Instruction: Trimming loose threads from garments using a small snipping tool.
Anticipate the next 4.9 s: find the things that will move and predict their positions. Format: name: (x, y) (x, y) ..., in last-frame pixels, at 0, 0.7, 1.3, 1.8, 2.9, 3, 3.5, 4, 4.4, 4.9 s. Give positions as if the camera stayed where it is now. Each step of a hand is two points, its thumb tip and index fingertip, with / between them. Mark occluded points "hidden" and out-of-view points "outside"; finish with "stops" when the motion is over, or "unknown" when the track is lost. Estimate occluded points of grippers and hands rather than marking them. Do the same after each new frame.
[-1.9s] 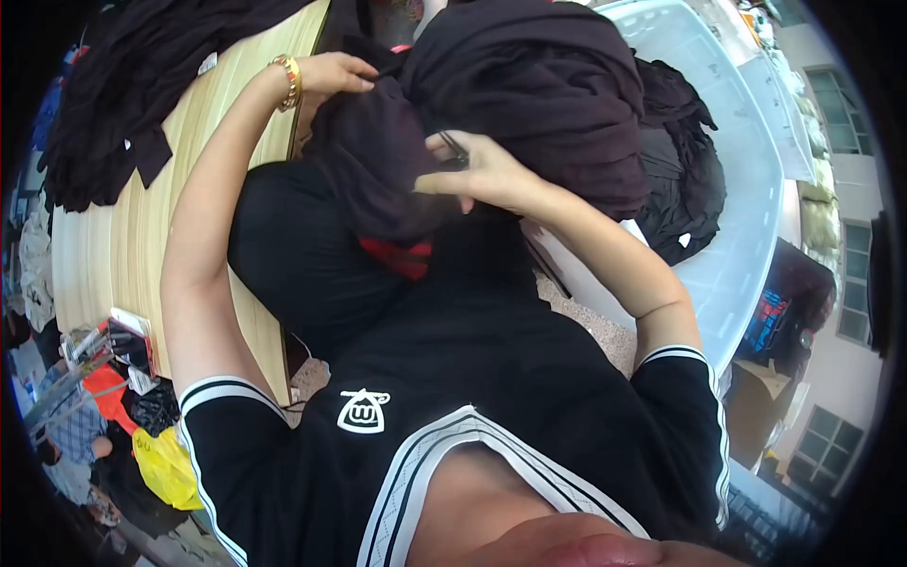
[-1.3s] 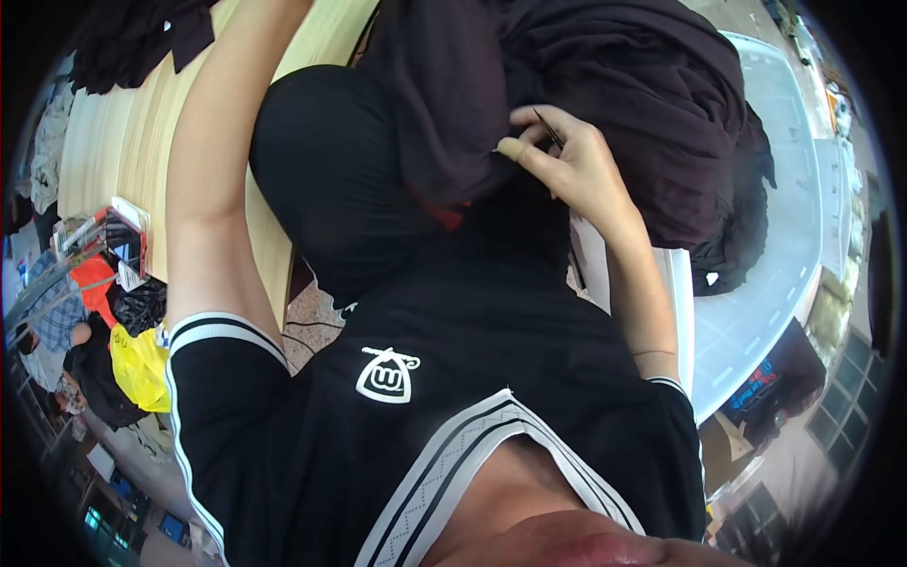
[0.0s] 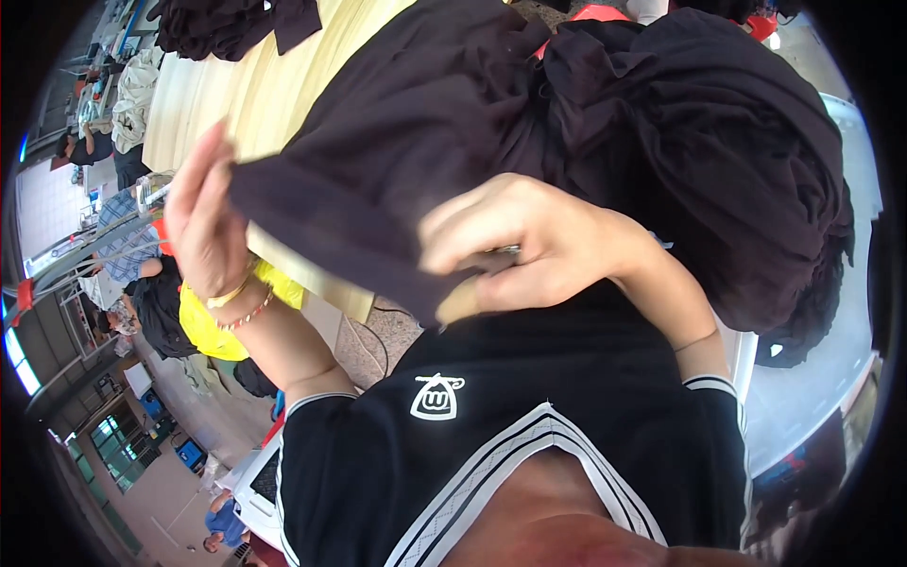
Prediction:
small black thread snips: (499, 255) (469, 260) (594, 114) (591, 98) (503, 8) (502, 8) (499, 8) (504, 13) (507, 15) (500, 29)
dark purple shirt: (411, 149) (436, 166) (446, 173) (446, 163) (439, 153) (441, 154) (447, 159) (448, 161) (447, 165) (438, 175)
left hand: (214, 175)/(210, 131) (437, 53)/(417, 53) (406, 34)/(379, 29) (392, 20)/(391, 23) (381, 27)/(397, 11) (386, 26)/(402, 10) (390, 20)/(404, 6) (396, 21)/(416, 6) (394, 20)/(414, 6) (441, 21)/(455, 10)
right hand: (464, 314)/(455, 281) (459, 326)/(430, 300) (555, 145)/(536, 115) (553, 110)/(555, 69) (503, 27)/outside (503, 29)/outside (502, 27)/outside (506, 34)/outside (511, 32)/outside (505, 56)/(481, 6)

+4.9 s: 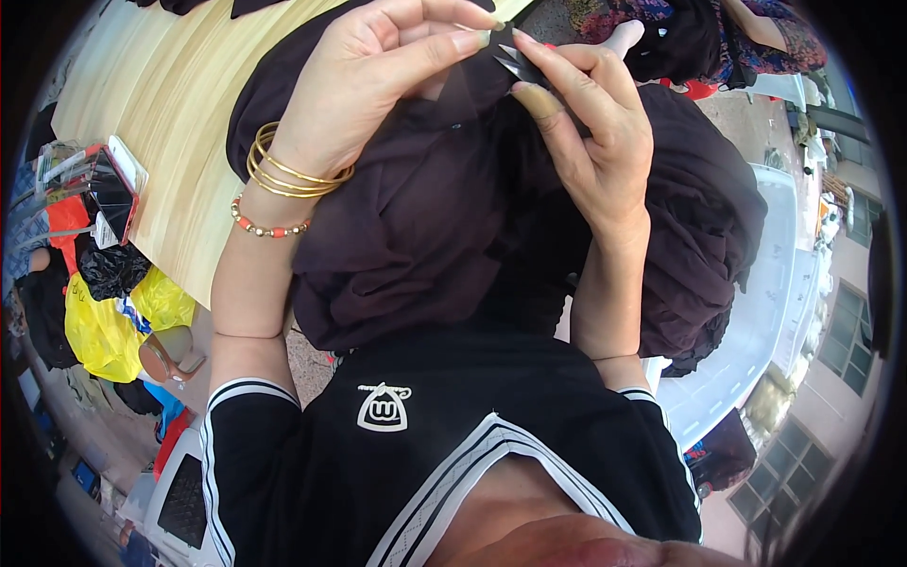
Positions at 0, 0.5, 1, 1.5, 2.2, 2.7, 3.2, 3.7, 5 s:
small black thread snips: (527, 69) (528, 82) (531, 94) (558, 77) (605, 21) (645, 23) (658, 36) (651, 51) (504, 102)
dark purple shirt: (408, 210) (411, 219) (413, 220) (411, 226) (422, 215) (414, 242) (418, 241) (415, 228) (390, 243)
left hand: (471, 38)/(482, 30) (488, 32)/(512, 6) (505, 51)/(534, 18) (488, 69)/(518, 38) (500, 82)/(441, 39) (512, 78)/(447, 48) (486, 68)/(464, 63) (468, 80)/(453, 72) (463, 76)/(443, 80)
right hand: (515, 96)/(525, 41) (525, 108)/(526, 53) (536, 115)/(531, 68) (541, 99)/(548, 40) (539, 20)/(537, 2) (577, 13)/outside (604, 24)/(594, 5) (612, 41)/(601, 26) (510, 131)/(512, 94)

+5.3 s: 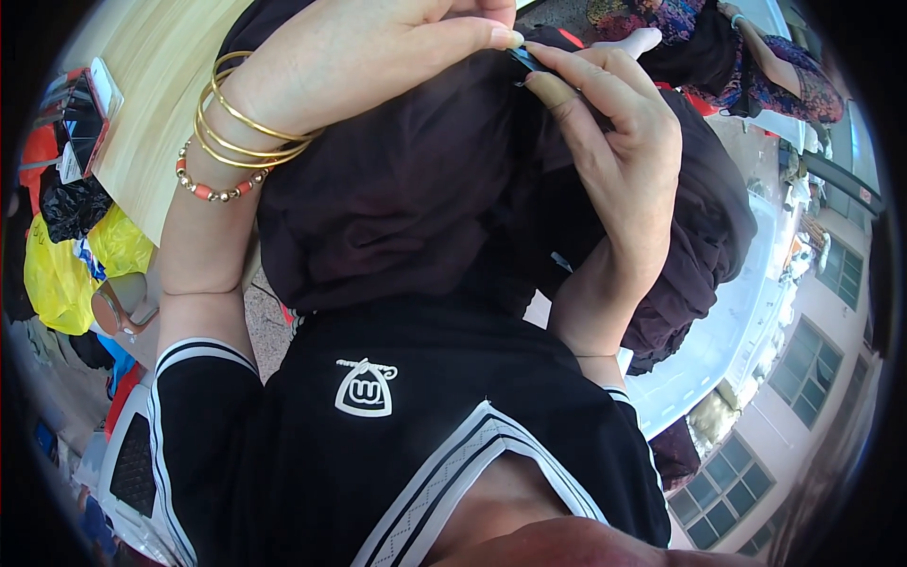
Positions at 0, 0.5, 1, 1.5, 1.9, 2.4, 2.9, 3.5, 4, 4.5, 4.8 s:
small black thread snips: (533, 62) (590, 76) (595, 4) outside outside (644, 2) (574, 37) (558, 34) (611, 64) (637, 157) (597, 175)
dark purple shirt: (390, 191) (397, 177) (405, 179) (418, 177) (414, 179) (420, 171) (410, 168) (392, 167) (373, 137) hidden outside
left hand: (514, 30)/(485, 26) (521, 5)/outside (536, 42)/outside outside (556, 59)/(553, 32) (507, 7)/(521, 8) (490, 1)/outside (505, 17)/(521, 10) (433, 42)/(423, 15) unknown
right hand: (537, 86)/(547, 53) (557, 76)/(566, 40) (579, 11)/(586, 7) outside outside outside (550, 53)/(574, 6) (544, 53)/(559, 12) (589, 79)/(610, 46) (602, 157)/(646, 119) (573, 182)/(611, 144)

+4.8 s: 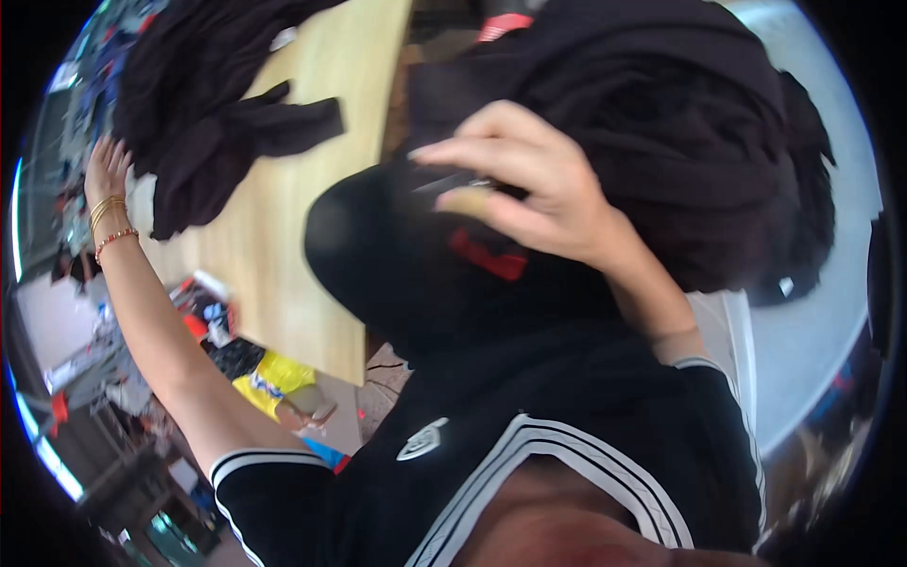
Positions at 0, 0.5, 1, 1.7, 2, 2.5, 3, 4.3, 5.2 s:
small black thread snips: (461, 183) (594, 259) (625, 248) (630, 192) (578, 198) (697, 198) (671, 181) (567, 113) (606, 117)
dark purple shirt: (475, 99) (519, 161) (448, 114) (381, 162) (423, 150) (372, 170) (420, 156) (466, 155) (473, 166)
left hand: (102, 145)/(109, 135) (528, 103)/(523, 80) (208, 23)/outside (102, 234)/(108, 214) (239, 167)/(224, 163) (523, 163)/(531, 134) (534, 149)/(533, 130) (500, 89)/(524, 82) (527, 100)/(548, 95)
right hand: (454, 204)/(435, 158) (576, 283)/(561, 243) (576, 303)/(562, 215) (573, 192)/(577, 128) (538, 173)/(531, 131) (652, 163)/(668, 107) (616, 158)/(641, 101) (565, 130)/(560, 79) (560, 130)/(578, 100)

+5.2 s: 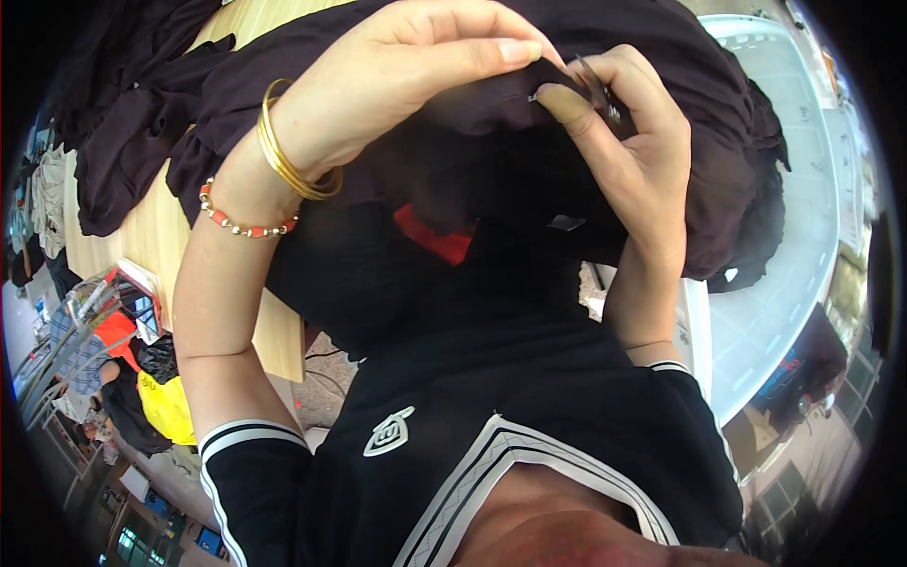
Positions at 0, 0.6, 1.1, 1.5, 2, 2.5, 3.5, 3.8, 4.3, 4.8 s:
small black thread snips: (598, 91) (650, 78) (564, 37) (565, 30) (535, 24) (663, 28) (540, 16) (530, 21) (512, 17) (569, 16)
dark purple shirt: (439, 128) (435, 108) (398, 124) (391, 124) (404, 122) (414, 121) (355, 129) (387, 121) (386, 129) (338, 150)
left hand: (519, 58)/(537, 59) (452, 14)/(480, 7) (464, 12)/(493, 7) outside unknown
right hand: (545, 98)/(570, 69) (591, 63)/(631, 10) (547, 65)/(557, 3) (551, 56)/outside (532, 49)/outside (585, 10)/(615, 3) (525, 36)/outside (523, 44)/outside (514, 35)/outside (563, 34)/outside

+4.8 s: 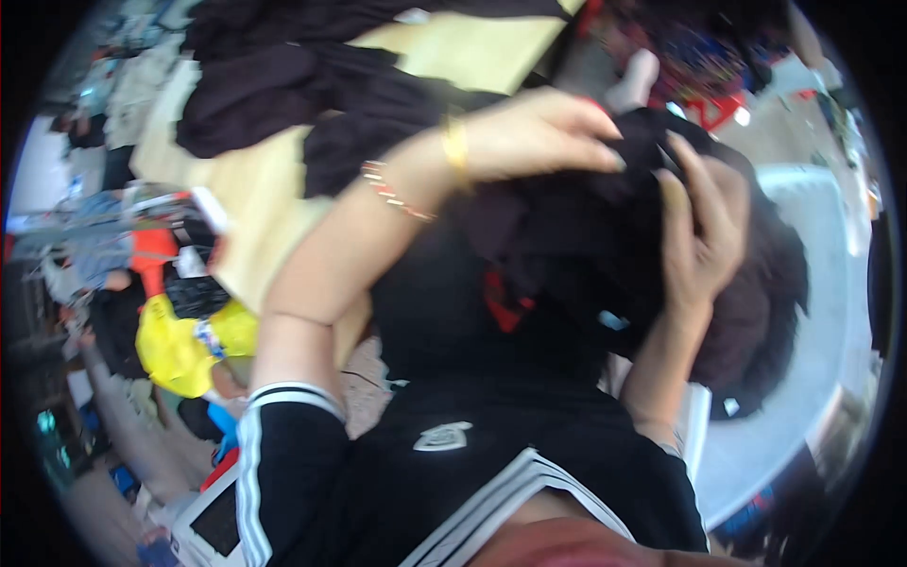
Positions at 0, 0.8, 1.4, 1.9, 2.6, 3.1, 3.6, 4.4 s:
small black thread snips: (672, 164) (744, 240) (791, 328) (790, 313) (636, 269) (711, 266) (781, 264) (776, 310)
dark purple shirt: (517, 198) (341, 118) stops
dark purple shirt: hidden (623, 226) (678, 279) (602, 229) (554, 224) (676, 297) (726, 283) (737, 280)
left hand: (607, 163)/(606, 156) (159, 54)/(161, 56) (620, 260)/(647, 234) outside outside/(541, 23) outside/(625, 0) (707, 291)/(734, 249) (725, 238)/(729, 210)
right hand: (663, 175)/(677, 143) (725, 254)/(763, 231) (802, 339)/(820, 310) (799, 323)/(816, 296) (591, 273)/(623, 237) (680, 268)/(679, 268) (827, 237)/(831, 231) (832, 284)/(831, 281)

